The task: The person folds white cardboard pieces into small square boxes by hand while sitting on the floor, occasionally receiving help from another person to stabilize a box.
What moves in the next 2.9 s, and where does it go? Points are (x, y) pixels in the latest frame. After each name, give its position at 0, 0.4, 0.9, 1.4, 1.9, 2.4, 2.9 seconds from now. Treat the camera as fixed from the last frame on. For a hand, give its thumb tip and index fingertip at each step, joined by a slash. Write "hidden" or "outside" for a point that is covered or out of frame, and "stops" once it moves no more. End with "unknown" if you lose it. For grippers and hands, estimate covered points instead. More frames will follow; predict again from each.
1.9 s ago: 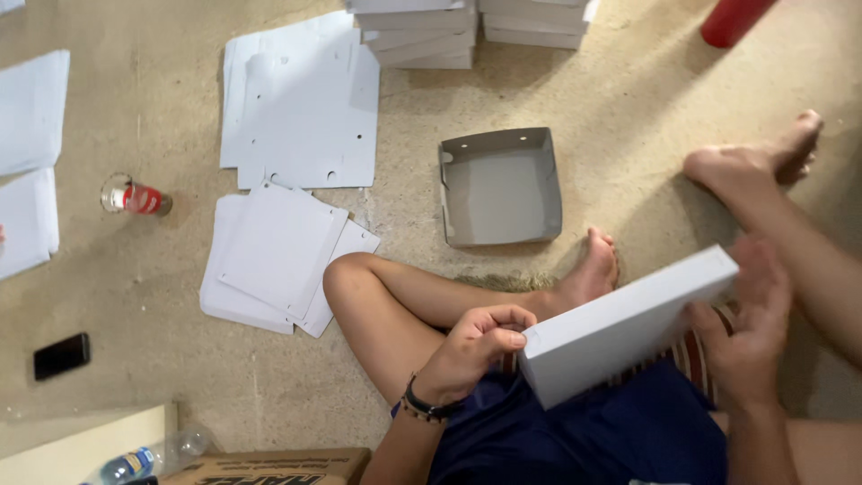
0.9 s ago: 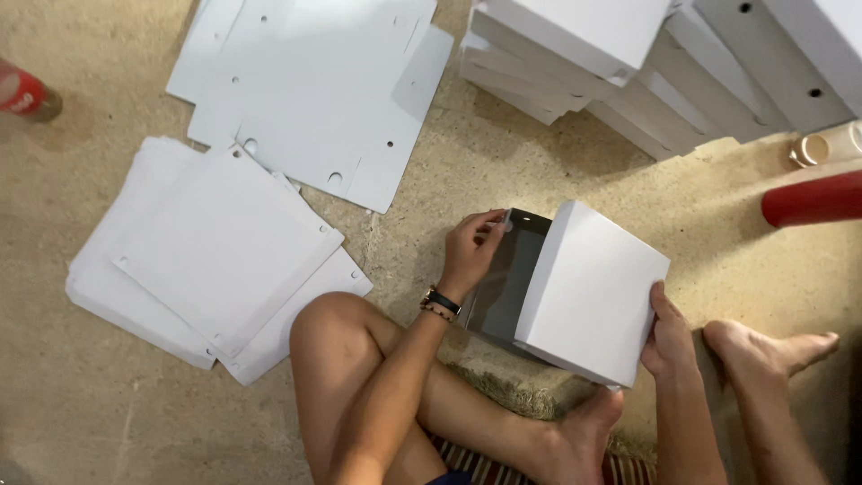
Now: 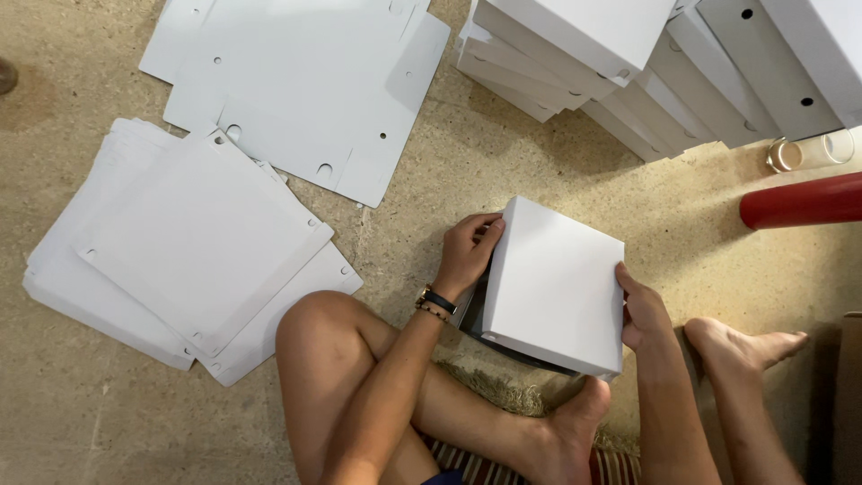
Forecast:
white cardboard box lid: (556, 286) (551, 288) (567, 314) (589, 318) (588, 282) (585, 267) (582, 264)
left hand: (502, 219)/(503, 215) (511, 234)/(494, 206) (524, 257)/(502, 235) (507, 308)/(472, 317) (494, 284)/(470, 292) (493, 280)/(471, 286) (488, 277)/(470, 277)
right hand: (620, 265)/(606, 279) (615, 275)/(622, 267) (621, 303)/(629, 304) (607, 357)/(609, 364) (595, 344)/(592, 345) (601, 339)/(593, 339) (593, 337)/(588, 338)

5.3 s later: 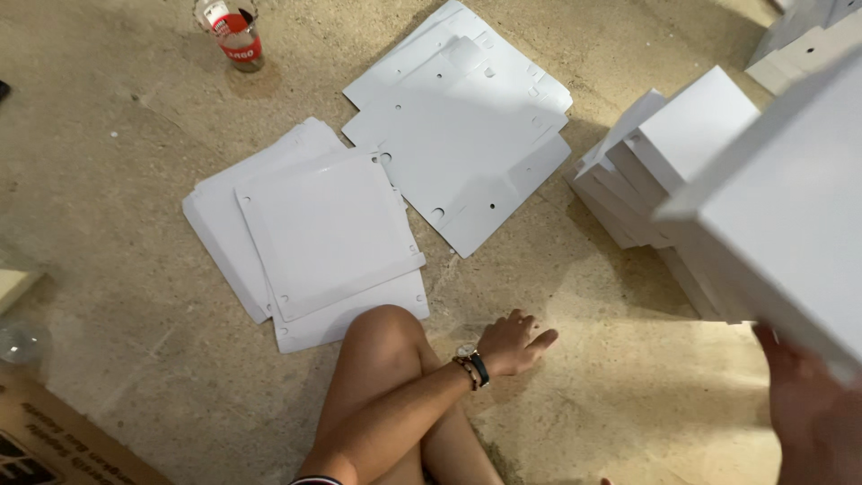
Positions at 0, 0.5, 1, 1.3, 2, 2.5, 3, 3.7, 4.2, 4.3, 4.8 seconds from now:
white cardboard box lid: (795, 202) (766, 131) (752, 138) stops
left hand: (556, 331)/(533, 330) (553, 342)/(522, 345) (551, 340)/(517, 344) (553, 341)/(521, 341) (549, 339)/(522, 339) (552, 343)/(521, 344) (553, 345)/(517, 349) (552, 345)/(517, 348) (553, 347)/(524, 346) (554, 351)/(526, 349) (508, 322)/(487, 325)
right hand: (812, 289)/(816, 269) (828, 226)/(784, 238) (609, 221)/(639, 192) (588, 233)/(605, 202) (569, 226)/(601, 178) (599, 216)/(642, 172) (652, 209)/(716, 162) (607, 232)/(627, 188) (580, 270)/(594, 241) (544, 268)/(558, 245) (412, 271)/(419, 247)

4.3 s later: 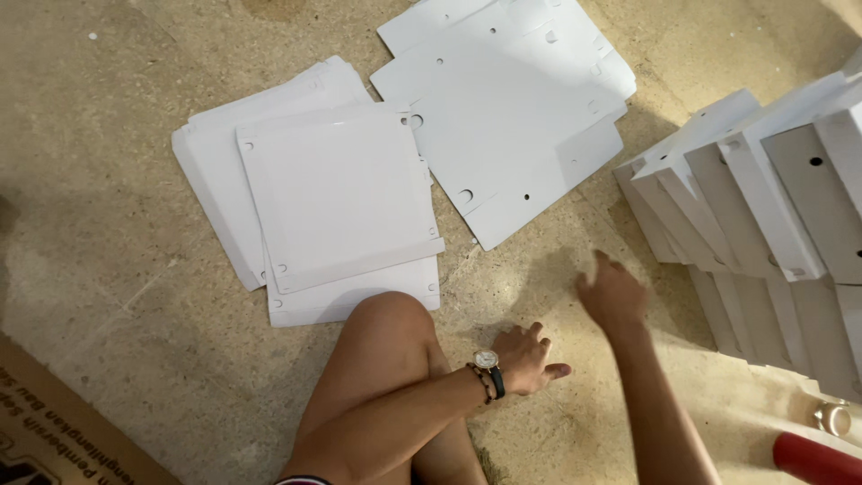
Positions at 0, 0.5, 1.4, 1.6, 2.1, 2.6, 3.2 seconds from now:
flat white and gray cardboard lid sheet: (339, 198) (345, 195) (714, 380) outside (554, 406) (562, 419) (580, 425)
left hand: (571, 369)/(538, 357) (530, 332)/(503, 327) (579, 325)/(559, 318) (580, 295)/(595, 325) (557, 352)/(566, 334) (585, 349)/(586, 334) (589, 348)/(586, 337)
right hand: (576, 276)/(595, 251) (432, 260)/(443, 232) outside outside (664, 405)/(677, 400) (605, 348)/(607, 346) (610, 347)/(610, 345)

